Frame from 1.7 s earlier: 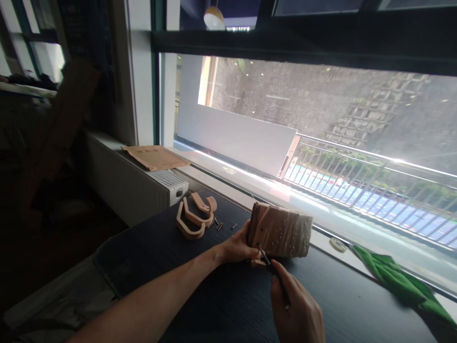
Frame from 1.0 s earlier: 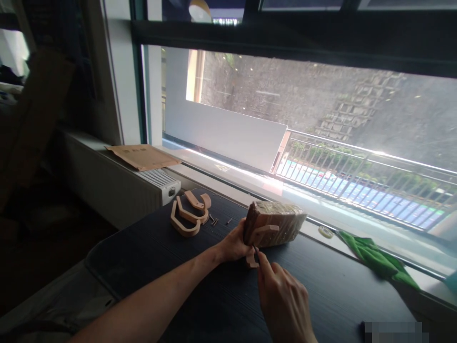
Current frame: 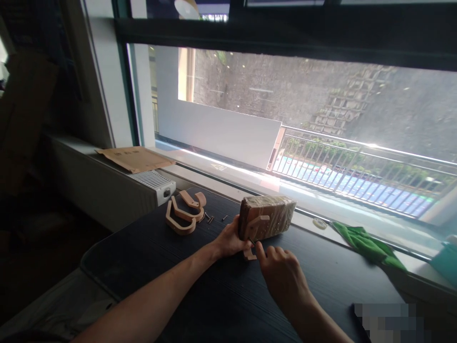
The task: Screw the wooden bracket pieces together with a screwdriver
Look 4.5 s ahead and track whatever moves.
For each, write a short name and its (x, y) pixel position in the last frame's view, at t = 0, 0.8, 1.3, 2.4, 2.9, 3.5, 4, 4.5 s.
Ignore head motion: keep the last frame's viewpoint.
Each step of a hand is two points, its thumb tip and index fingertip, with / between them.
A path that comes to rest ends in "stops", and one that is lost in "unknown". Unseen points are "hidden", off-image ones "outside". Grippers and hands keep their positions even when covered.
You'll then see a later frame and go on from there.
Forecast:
black screwdriver: (256, 248) (255, 247) (257, 252) (260, 253) (265, 257) (256, 249) (267, 254) (261, 256)
right hand: (270, 260)/(257, 246) (265, 258)/(257, 253) (259, 249)/(254, 253) (262, 257)/(258, 246) (265, 261)/(261, 249) (271, 263)/(257, 249) (263, 254)/(260, 251) (261, 261)/(256, 251)

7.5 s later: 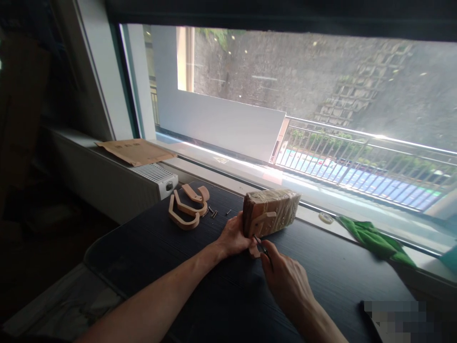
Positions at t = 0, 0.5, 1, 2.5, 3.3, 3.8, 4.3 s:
right hand: (266, 254)/(261, 245) (264, 250)/(257, 242) (267, 251)/(265, 246) (282, 265)/(268, 248) (277, 259)/(264, 246) (268, 256)/(266, 245) (267, 254)/(262, 246)

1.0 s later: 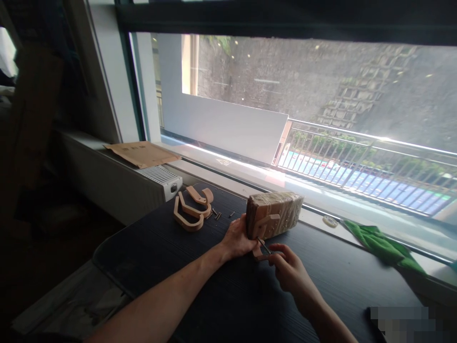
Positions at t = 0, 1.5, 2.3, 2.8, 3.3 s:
right hand: (270, 253)/(268, 249) (285, 267)/(272, 250) (281, 261)/(267, 248) (272, 259)/(269, 247) (270, 256)/(265, 249)

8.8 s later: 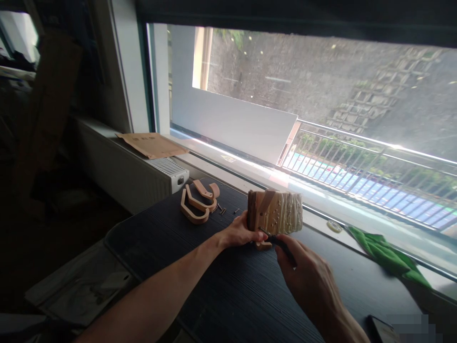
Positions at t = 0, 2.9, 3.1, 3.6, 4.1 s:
tape-wrapped wooden block: (276, 212) hidden (280, 216) (290, 231) (272, 218)
wooden hook bracket: (261, 219) hidden (260, 207) (270, 218) (271, 185)
black screwdriver: (280, 245) (289, 267) (330, 236) (324, 249) (294, 249)
right hand: (279, 249)/(275, 238) (294, 254)/(281, 258) (321, 239)/(318, 238) (313, 240)/(313, 245) (286, 245)/(286, 247)

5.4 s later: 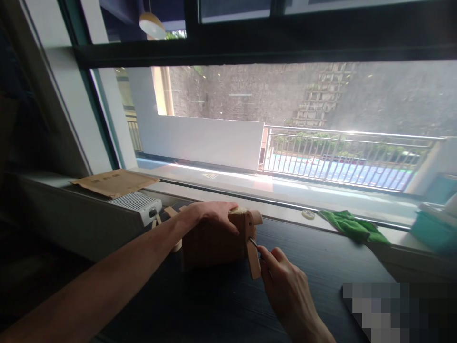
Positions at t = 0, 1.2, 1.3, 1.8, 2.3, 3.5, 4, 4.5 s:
tape-wrapped wooden block: (214, 241) (228, 288) (233, 295) (233, 269) (242, 270) (229, 259) (231, 255) (231, 255)
wooden hook bracket: (252, 241) (254, 229) (253, 239) (252, 238) (255, 238) (254, 242) stops
black screwdriver: (260, 252) (298, 231) (298, 240) (291, 237) (286, 234) (287, 235) (294, 238) (300, 240)
wooden hook bracket: (172, 212) (172, 212) (172, 212) (172, 212) (172, 212) (172, 212) (173, 221) (182, 170)
left hand: (237, 233)/(240, 215) (237, 235)/(236, 244) (236, 245)/(231, 244) (241, 252)/(240, 234) (241, 239)/(238, 229) (228, 234)/(229, 228) (180, 205)/(180, 205) (192, 191)/(196, 191)
right hand: (267, 261)/(256, 249) (298, 233)/(295, 233) (288, 237)/(291, 235) unknown

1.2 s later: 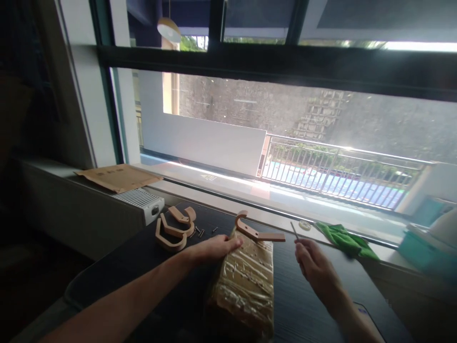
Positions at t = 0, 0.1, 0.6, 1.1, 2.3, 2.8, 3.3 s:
tape-wrapped wooden block: (244, 283) (246, 290) (246, 268) (253, 270) (242, 259) (243, 255) (243, 255)
wooden hook bracket: (256, 234) (253, 244) (253, 243) (255, 243) (254, 247) stops
black screwdriver: (298, 240) (297, 248) (291, 244) (286, 242) (287, 243) (292, 246) (298, 249)
wooden hook bracket: (180, 216) (180, 216) (180, 216) (180, 216) (180, 216) (180, 220) (199, 175)
left hand: (242, 239)/(238, 247) (240, 248)/(233, 247) (243, 255)/(243, 238) (244, 243)/(240, 233) (232, 237)/(232, 232) (187, 205)/(185, 205) (204, 194)/(207, 194)
right hand: (298, 241)/(295, 241) (289, 244)/(291, 243) unknown

